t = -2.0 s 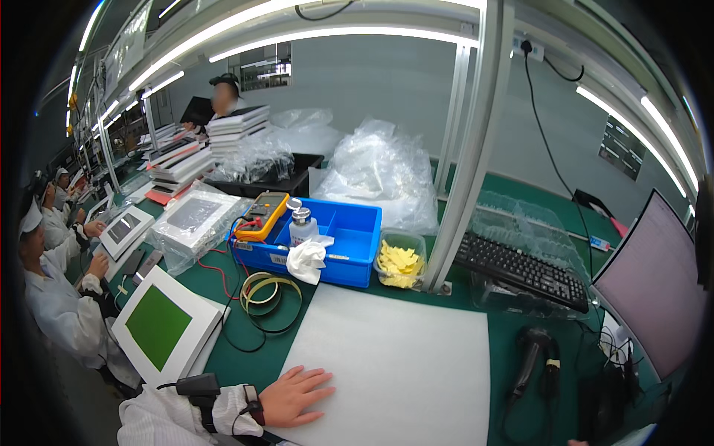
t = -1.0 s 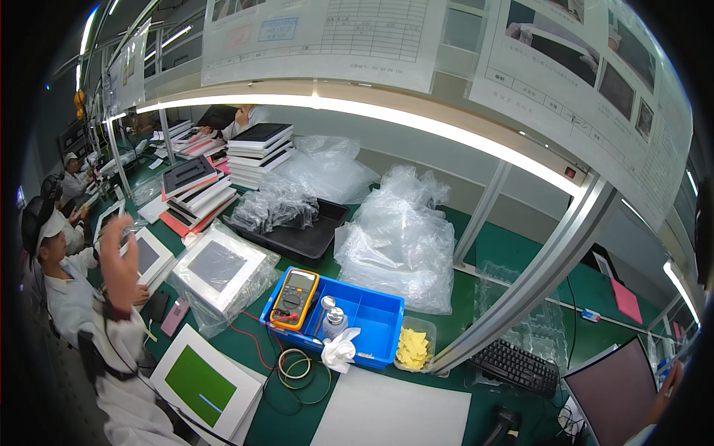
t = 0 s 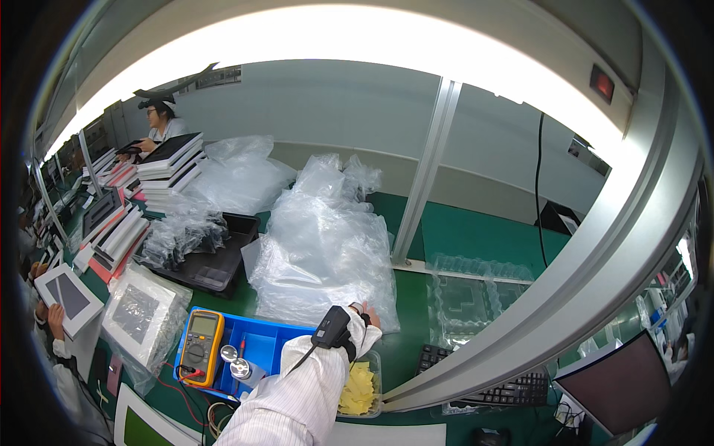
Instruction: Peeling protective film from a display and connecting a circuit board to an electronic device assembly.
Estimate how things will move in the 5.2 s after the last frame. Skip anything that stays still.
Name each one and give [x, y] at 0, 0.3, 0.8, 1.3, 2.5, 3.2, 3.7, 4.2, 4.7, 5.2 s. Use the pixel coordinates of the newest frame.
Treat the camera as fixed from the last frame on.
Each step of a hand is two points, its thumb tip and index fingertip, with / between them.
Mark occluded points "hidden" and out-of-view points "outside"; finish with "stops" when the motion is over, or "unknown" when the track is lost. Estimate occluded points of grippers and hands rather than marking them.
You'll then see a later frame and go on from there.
clear plastic bag: [326, 254] [331, 251] [297, 231] outside outside outside outside outside outside outside
left hand: [365, 337]/[367, 331] [379, 310]/[372, 300] [265, 311]/[266, 300] outside outside outside outside outside outside outside
right hand: outside outside outside outside outside outside outside outside [441, 423]/[450, 415] [450, 396]/[450, 393]

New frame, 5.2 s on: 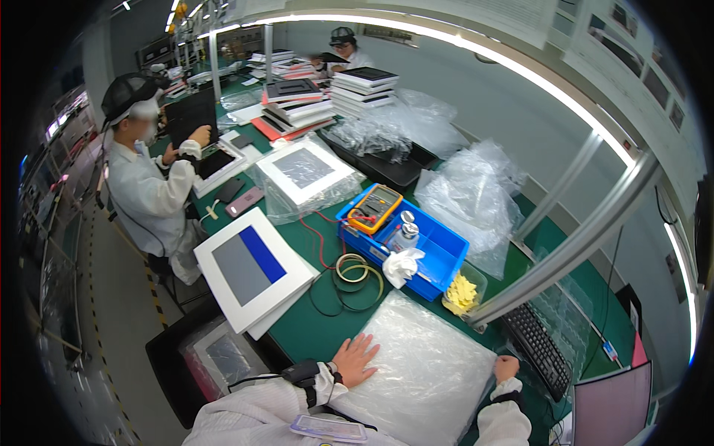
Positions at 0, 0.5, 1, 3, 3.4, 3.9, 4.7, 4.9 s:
clear plastic bag: [422, 370] [402, 374] stops
right hand: [497, 360]/[498, 359] [505, 361]/[507, 354] [497, 355]/[498, 358] [461, 415]/[476, 405] [445, 439]/[452, 430] [443, 404]/[447, 396] [443, 390]/[445, 385] [444, 392]/[445, 387]

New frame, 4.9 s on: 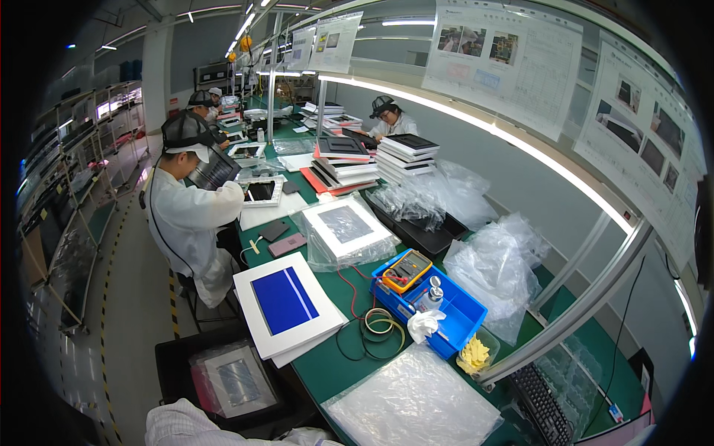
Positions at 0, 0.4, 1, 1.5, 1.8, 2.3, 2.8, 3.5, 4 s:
left hand: [289, 429]/[285, 423] [287, 429]/[282, 423] [272, 430]/[269, 423] [261, 425]/[260, 418] [257, 426]/[257, 419] [256, 427]/[256, 420] [259, 414]/[262, 406] [268, 341]/[273, 343] [264, 331]/[268, 331]
right hand: [445, 442]/[447, 437] outside outside outside outside outside outside outside outside

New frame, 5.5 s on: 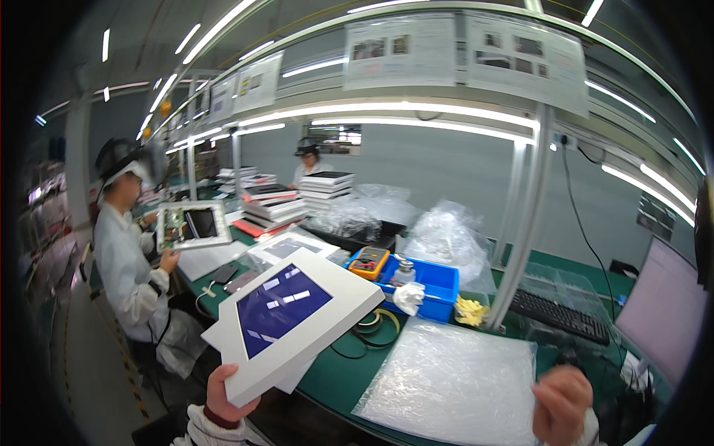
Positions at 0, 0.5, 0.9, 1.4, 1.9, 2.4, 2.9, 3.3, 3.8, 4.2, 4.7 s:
white-framed display device: [284, 309] [416, 338] [454, 328] [425, 387] [430, 396] [422, 392] [415, 390] [412, 394] [414, 384] stops
flat black battery pack: hidden hidden [455, 350] [424, 393] [423, 390] [416, 400] [414, 388] [430, 366] [387, 418] [274, 330] [248, 315]
left hand: [225, 365]/[246, 354] [290, 364]/[326, 376] [351, 399]/[367, 387] [366, 425]/[373, 412] [371, 435]/[379, 427] [385, 435]/[391, 433] [380, 430]/[389, 433] outside [376, 430]/[385, 415] [258, 334]/[267, 336] [243, 330]/[239, 327]
right hand: [528, 386]/[525, 378] [500, 314]/[508, 290] [526, 297]/[528, 305] [440, 344]/[459, 344] [421, 427]/[425, 422] [426, 425]/[424, 424] [437, 385]/[428, 373] [449, 370]/[446, 353] [421, 410]/[417, 394] [441, 412]/[433, 404] [436, 419]/[429, 419]

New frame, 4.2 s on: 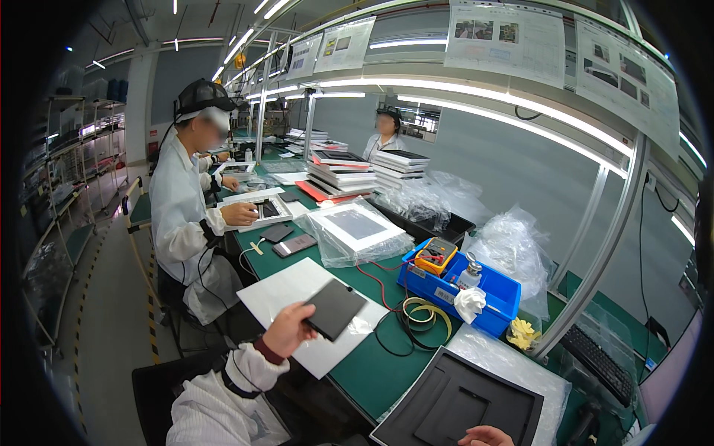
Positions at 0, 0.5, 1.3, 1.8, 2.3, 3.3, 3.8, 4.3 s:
white-framed display device: [463, 410] [463, 410] [461, 412] [467, 415] [492, 405] [509, 413] [490, 407] [490, 407]
flat black battery pack: [332, 309] [304, 281] [304, 278] [304, 278] hidden hidden hidden hidden
clear protective film: [335, 332] [335, 332] [323, 316] [392, 328] [437, 369] [427, 310] [510, 316] [564, 366]
left hand: [312, 306]/[321, 311] [294, 294]/[289, 290] [276, 341]/[277, 336] [290, 305]/[291, 303] [314, 305]/[318, 302] [313, 240]/[316, 236] [411, 269]/[420, 263] [516, 305]/[524, 299]
right hand: [476, 441]/[471, 430] outside/[460, 443] outside outside [496, 445]/[503, 428] [540, 361]/[533, 361] [510, 371]/[507, 351] [537, 395]/[527, 391]

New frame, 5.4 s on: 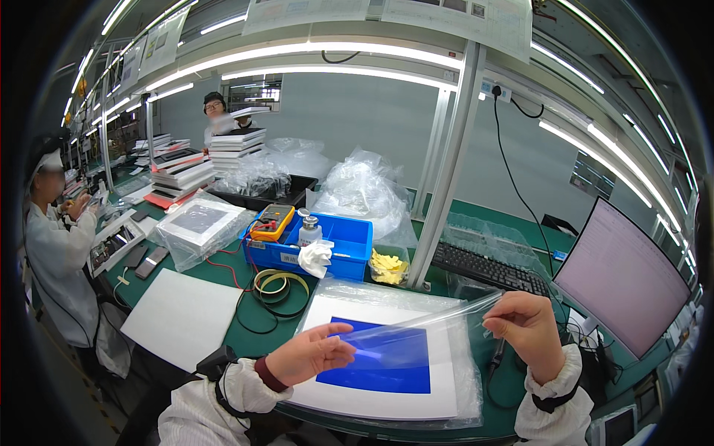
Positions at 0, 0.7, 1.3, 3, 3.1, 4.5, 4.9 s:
clear protective film: [418, 331] [373, 344] [375, 357] stops
left hand: [333, 336]/[349, 328] [298, 334]/[301, 324] [315, 352]/[315, 348] [320, 374]/[315, 371] stops
right hand: [486, 328]/[487, 319] [454, 345]/[455, 337] [437, 357]/[436, 356] [428, 386]/[430, 378] stops

